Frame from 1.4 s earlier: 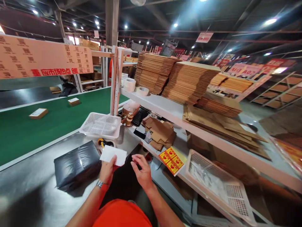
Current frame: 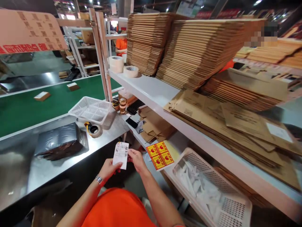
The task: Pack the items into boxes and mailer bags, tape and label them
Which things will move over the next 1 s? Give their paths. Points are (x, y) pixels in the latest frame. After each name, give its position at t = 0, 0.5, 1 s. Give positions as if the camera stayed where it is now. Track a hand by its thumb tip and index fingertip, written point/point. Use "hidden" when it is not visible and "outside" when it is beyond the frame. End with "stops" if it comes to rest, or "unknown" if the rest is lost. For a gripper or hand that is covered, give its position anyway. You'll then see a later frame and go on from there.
white shipping label: (121, 154) (113, 149) (116, 154)
left hand: (125, 163)/(121, 166) (118, 154)/(117, 157) (120, 160)/(118, 161)
right hand: (126, 151)/(124, 154) (120, 158)/(119, 160) (120, 160)/(119, 164)

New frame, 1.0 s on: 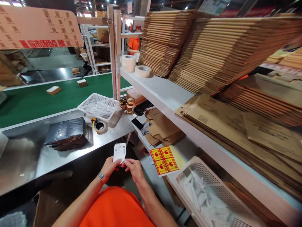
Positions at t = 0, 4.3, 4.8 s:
white shipping label: (119, 153) (60, 130) (60, 130)
sheet of red and yellow stickers: (165, 160) (117, 135) (114, 144)
left hand: (123, 159)/(120, 159) (87, 143)/(90, 134) unknown
right hand: (123, 159)/(122, 162) (97, 145)/(97, 135) (95, 151)/(100, 151)

